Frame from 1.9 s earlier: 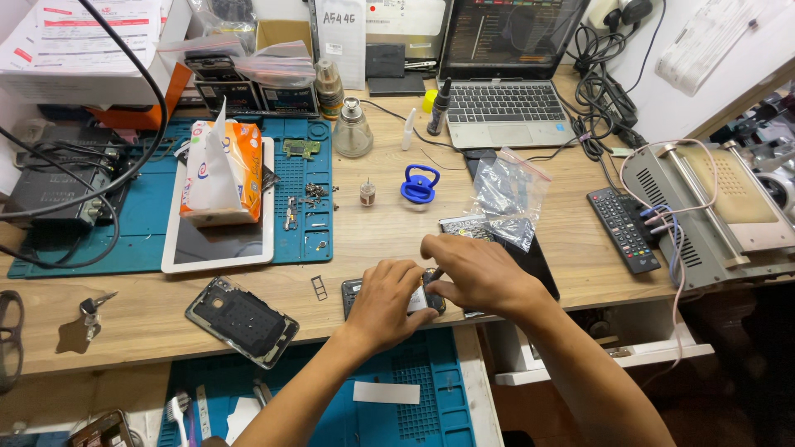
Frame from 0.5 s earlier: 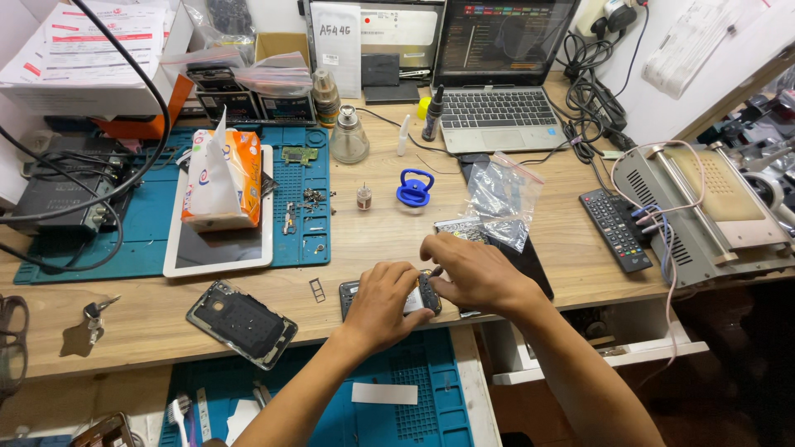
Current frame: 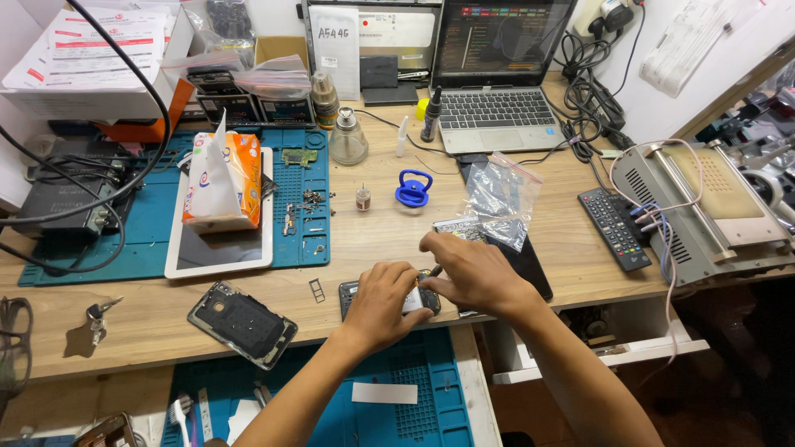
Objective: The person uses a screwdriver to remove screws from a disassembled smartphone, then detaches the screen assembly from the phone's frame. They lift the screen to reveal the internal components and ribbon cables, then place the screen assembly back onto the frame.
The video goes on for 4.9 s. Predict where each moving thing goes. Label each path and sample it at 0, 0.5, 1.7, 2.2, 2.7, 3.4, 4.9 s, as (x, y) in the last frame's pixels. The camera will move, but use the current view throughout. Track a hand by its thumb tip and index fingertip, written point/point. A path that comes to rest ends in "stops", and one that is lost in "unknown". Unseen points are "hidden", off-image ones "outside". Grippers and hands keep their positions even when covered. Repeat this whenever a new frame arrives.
right hand: (431, 281)/(424, 252) (445, 279)/(442, 265) (435, 280)/(429, 257) (438, 274)/(439, 251) stops

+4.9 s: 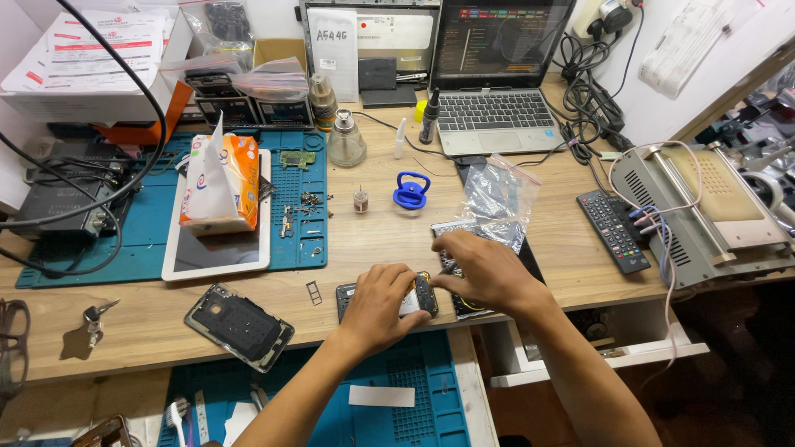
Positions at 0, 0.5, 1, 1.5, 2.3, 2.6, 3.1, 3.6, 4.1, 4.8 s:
silver precision screwdriver with red cap: (446, 269) (449, 266) (448, 265) (439, 255) (436, 263) (440, 258) stops
right hand: (435, 279)/(435, 254) (446, 265)/(447, 263) (444, 266)/(445, 264) (433, 263)/(431, 243) (435, 254)/(435, 245) (436, 260)/(432, 243) (439, 262)/(431, 243) stops

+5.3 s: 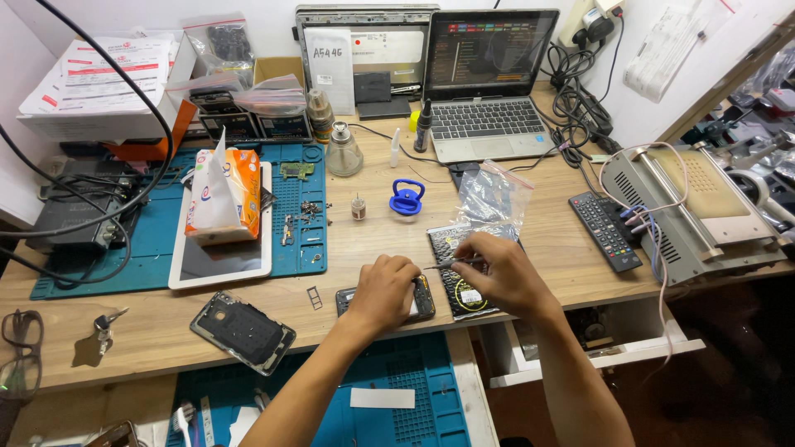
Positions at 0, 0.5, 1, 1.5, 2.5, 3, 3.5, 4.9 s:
silver precision screwdriver with red cap: (457, 263) (486, 304) (474, 317) (481, 324) (484, 324) (482, 329) (489, 330) (402, 262)
left hand: (413, 286)/(418, 274) (415, 281)/(421, 279) (412, 275)/(417, 280) (415, 273)/(416, 282) (413, 276)/(413, 282) (415, 281)/(420, 281) (411, 277)/(407, 279) (324, 389)/(324, 384)
right hand: (455, 267)/(454, 258) (486, 310)/(491, 310) (473, 324)/(477, 321) (479, 330)/(482, 327) (483, 331)/(488, 329) (485, 336)/(488, 332) (488, 335)/(492, 333) (393, 331)/(388, 282)

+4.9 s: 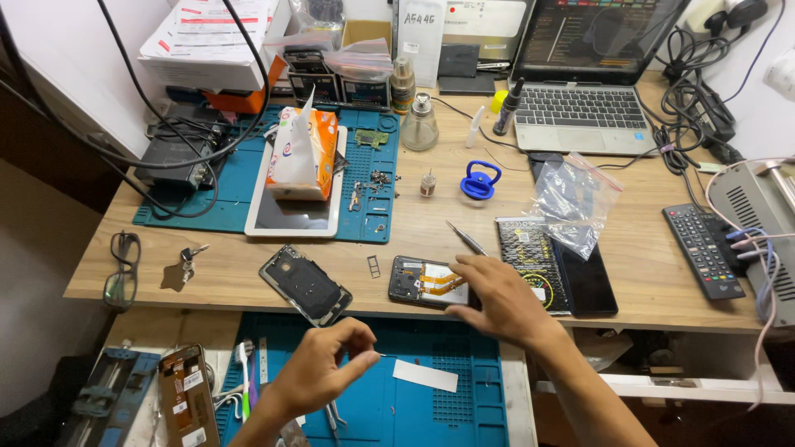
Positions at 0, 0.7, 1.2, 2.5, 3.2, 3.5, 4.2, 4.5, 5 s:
black smartphone with exposed back: (436, 284) (438, 273) (436, 263) (429, 256) (454, 263) (462, 250) (425, 256) stops
left hand: (377, 357)/(376, 352) (427, 353)/(422, 322) (427, 296)/(401, 265) (438, 279)/(428, 246) (444, 296)/(450, 228) (432, 268)/(424, 208) (435, 250)/(394, 229) (448, 255)/(391, 222) (456, 261)/(394, 220)
right hand: (448, 314)/(451, 264) (456, 288)/(454, 275) (460, 266)/(451, 255) (428, 298)/(438, 259) (502, 248)/(485, 235) (492, 267)/(491, 248) (471, 293)/(457, 280) (463, 288)/(450, 287) (458, 289)/(450, 295)

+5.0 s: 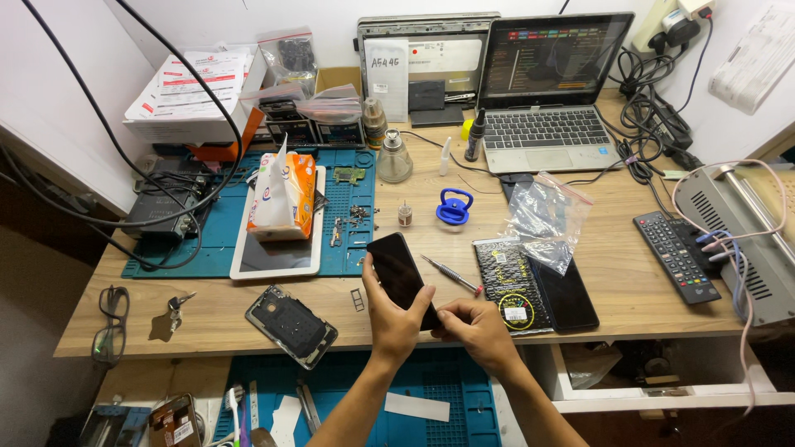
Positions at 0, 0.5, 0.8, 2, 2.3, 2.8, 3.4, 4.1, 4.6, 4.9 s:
black smartphone with exposed back: (402, 281) (404, 282) (405, 283) (409, 285) (409, 286) (413, 291) (413, 290) (416, 292) stops
left hand: (430, 287)/(370, 252) (432, 289)/(372, 253) (433, 291)/(373, 253) (435, 291)/(381, 251) (429, 289)/(382, 252) (432, 295)/(389, 255) (440, 299)/(388, 252) (442, 304)/(392, 252) (442, 310)/(396, 252) (442, 316)/(398, 251)
right hand: (438, 314)/(431, 320) (437, 311)/(432, 324) (437, 312)/(433, 324) (439, 308)/(426, 304) (437, 305)/(428, 310) (439, 294)/(434, 304) (438, 281)/(431, 272) (439, 262)/(433, 254) (444, 252)/(436, 243) (449, 249)/(440, 244)

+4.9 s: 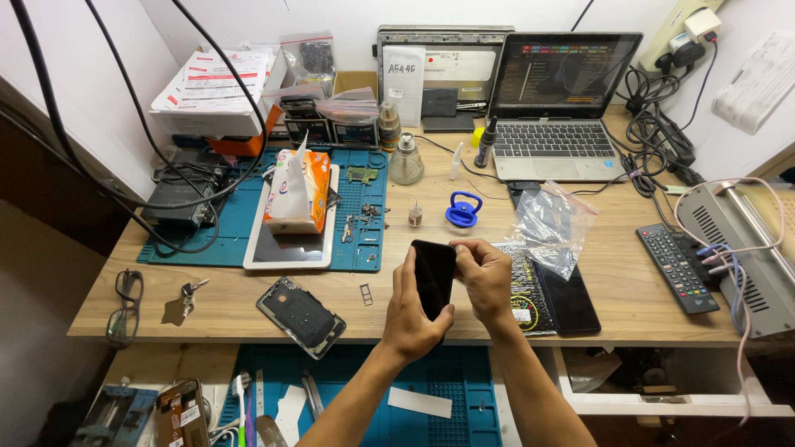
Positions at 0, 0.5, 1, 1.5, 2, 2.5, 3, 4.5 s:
black smartphone with exposed back: (431, 289) (432, 283) (434, 286) (437, 290) (416, 294) (415, 295) (424, 266) (409, 276)
left hand: (452, 311)/(411, 246) (434, 311)/(425, 240) (430, 311)/(436, 245) (426, 313)/(450, 255) (416, 302)/(455, 285) (402, 300)/(448, 299) (398, 283)/(403, 218) (430, 278)/(378, 229)
right hand: (459, 247)/(450, 243) (462, 253)/(454, 246) (460, 258)/(453, 255) (461, 252)/(450, 246) (462, 281)/(455, 280) (457, 297)/(442, 294) (462, 285)/(450, 276) (451, 283)/(444, 279)

